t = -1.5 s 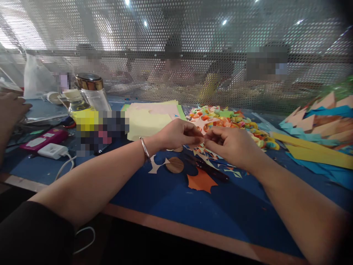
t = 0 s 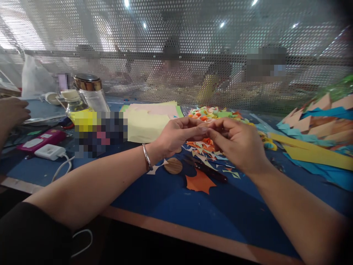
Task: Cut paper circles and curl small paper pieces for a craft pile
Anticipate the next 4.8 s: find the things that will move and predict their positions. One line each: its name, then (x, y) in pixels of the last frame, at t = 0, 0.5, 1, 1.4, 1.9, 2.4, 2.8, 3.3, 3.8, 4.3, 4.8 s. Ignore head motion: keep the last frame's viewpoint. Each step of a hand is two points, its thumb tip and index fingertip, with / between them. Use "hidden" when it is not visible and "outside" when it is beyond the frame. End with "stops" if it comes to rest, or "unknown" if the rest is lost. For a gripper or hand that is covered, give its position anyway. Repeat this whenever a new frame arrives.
dark-handled scissors: (207, 170) (207, 170) (207, 170) (207, 170) (207, 170) (207, 170) (207, 170) (207, 170) (207, 170) (207, 170) (201, 164)
small pale pink paper piece: (205, 127) (204, 126) (203, 126) (203, 126) (202, 127) (200, 126) (199, 126) (199, 130) (198, 129) (186, 120) (185, 118)
left hand: (213, 128)/(205, 128) (209, 129)/(204, 129) (209, 131)/(203, 131) (208, 131)/(203, 132) (205, 134)/(201, 132) (208, 133)/(203, 128) (207, 135)/(202, 127) (201, 132)/(203, 132) (202, 133)/(199, 130) (190, 121)/(187, 122) (187, 118)/(185, 120)
right hand: (205, 131)/(207, 133) (204, 130)/(207, 134) (204, 131)/(207, 133) (204, 130)/(207, 132) (203, 131)/(205, 133) (203, 130)/(208, 135) (201, 130)/(209, 136) (203, 132)/(205, 135) (202, 131)/(206, 137) (194, 161)/(202, 163) (201, 168)/(207, 169)

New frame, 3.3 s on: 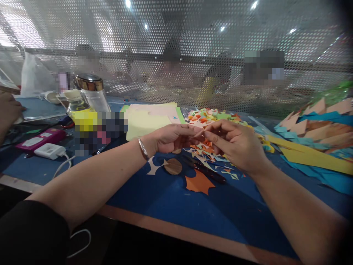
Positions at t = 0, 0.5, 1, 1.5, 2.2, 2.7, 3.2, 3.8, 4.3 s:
dark-handled scissors: (207, 172) (207, 172) (207, 172) (201, 165) (202, 151) (203, 142) (207, 138) (208, 131) (209, 131)
small pale pink paper piece: (199, 132) (198, 130) (187, 121) (185, 120) (194, 132) (196, 126) (200, 129) stops
left hand: (200, 134)/(203, 133) (202, 134)/(199, 131) (190, 122)/(187, 124) (187, 120)/(185, 122) (190, 130)/(189, 129) (192, 120)/(190, 122) (195, 125)/(192, 126) (201, 126)/(198, 129) (203, 126)/(201, 130)
right hand: (203, 133)/(205, 136) (202, 132)/(206, 139) (194, 162)/(201, 164) (200, 168)/(206, 170) (202, 144)/(208, 150) (199, 132)/(199, 137) (201, 131)/(203, 135) stops

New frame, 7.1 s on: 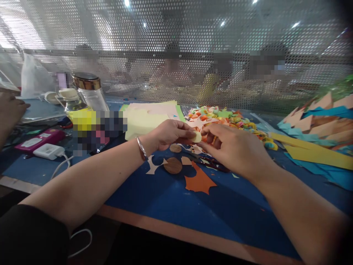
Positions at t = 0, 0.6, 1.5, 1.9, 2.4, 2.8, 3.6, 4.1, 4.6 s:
small pale yellow paper circle: (196, 137) (196, 135) (199, 132) (201, 129) (201, 130) (203, 129) (204, 129) (205, 126) (199, 134)
left hand: (199, 135)/(194, 135) (195, 137)/(194, 135) (200, 127)/(203, 129) (207, 133)/(203, 132) (208, 132)/(201, 133) (205, 130)/(200, 134) (205, 130)/(202, 133) (206, 128)/(201, 132) (200, 141)/(195, 141)
right hand: (201, 143)/(203, 138) (201, 140)/(199, 140) (204, 135)/(206, 140) (204, 134)/(207, 138) (204, 134)/(207, 138) (205, 133)/(207, 136) (203, 131)/(211, 132) (202, 132)/(208, 136) (201, 139)/(206, 141)

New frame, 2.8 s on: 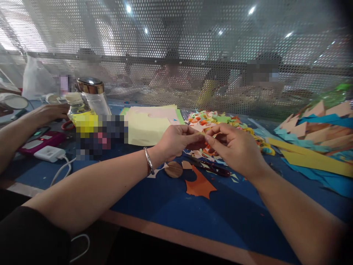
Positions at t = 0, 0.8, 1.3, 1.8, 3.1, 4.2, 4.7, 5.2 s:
small pale yellow paper circle: (204, 134) (205, 133) (206, 131) (200, 139) (195, 137) (198, 136) (202, 136) (203, 133)
left hand: (205, 135)/(201, 139) (205, 135)/(203, 138) (207, 133)/(202, 137) (201, 146)/(196, 145) (195, 133)/(190, 133) (197, 136)/(198, 139) (202, 135)/(202, 140) (208, 142)/(204, 138)
right hand: (205, 138)/(208, 140) (204, 136)/(212, 136) (202, 137)/(208, 140) (202, 144)/(207, 146) (201, 144)/(198, 139) (201, 142)/(201, 144) (201, 139)/(204, 143) (204, 137)/(206, 140)

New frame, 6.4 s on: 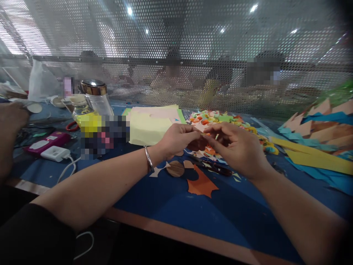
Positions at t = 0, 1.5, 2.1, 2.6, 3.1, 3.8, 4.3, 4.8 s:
small pale pink paper piece: (189, 164) (189, 164) (191, 161) (197, 133) (201, 134) (198, 132) (200, 131) (202, 131)
left hand: (201, 137)/(205, 141) (207, 138)/(204, 146) (198, 160)/(192, 159) (200, 130)/(196, 135) (200, 134)/(196, 132) (199, 136)/(194, 129) (199, 138)/(195, 129) (203, 138)/(195, 127)
right hand: (205, 137)/(205, 133) (206, 135)/(209, 139) (205, 136)/(210, 139) (207, 134)/(212, 137) (207, 138)/(208, 140) (203, 140)/(202, 138) (204, 137)/(207, 139) (204, 135)/(209, 138)

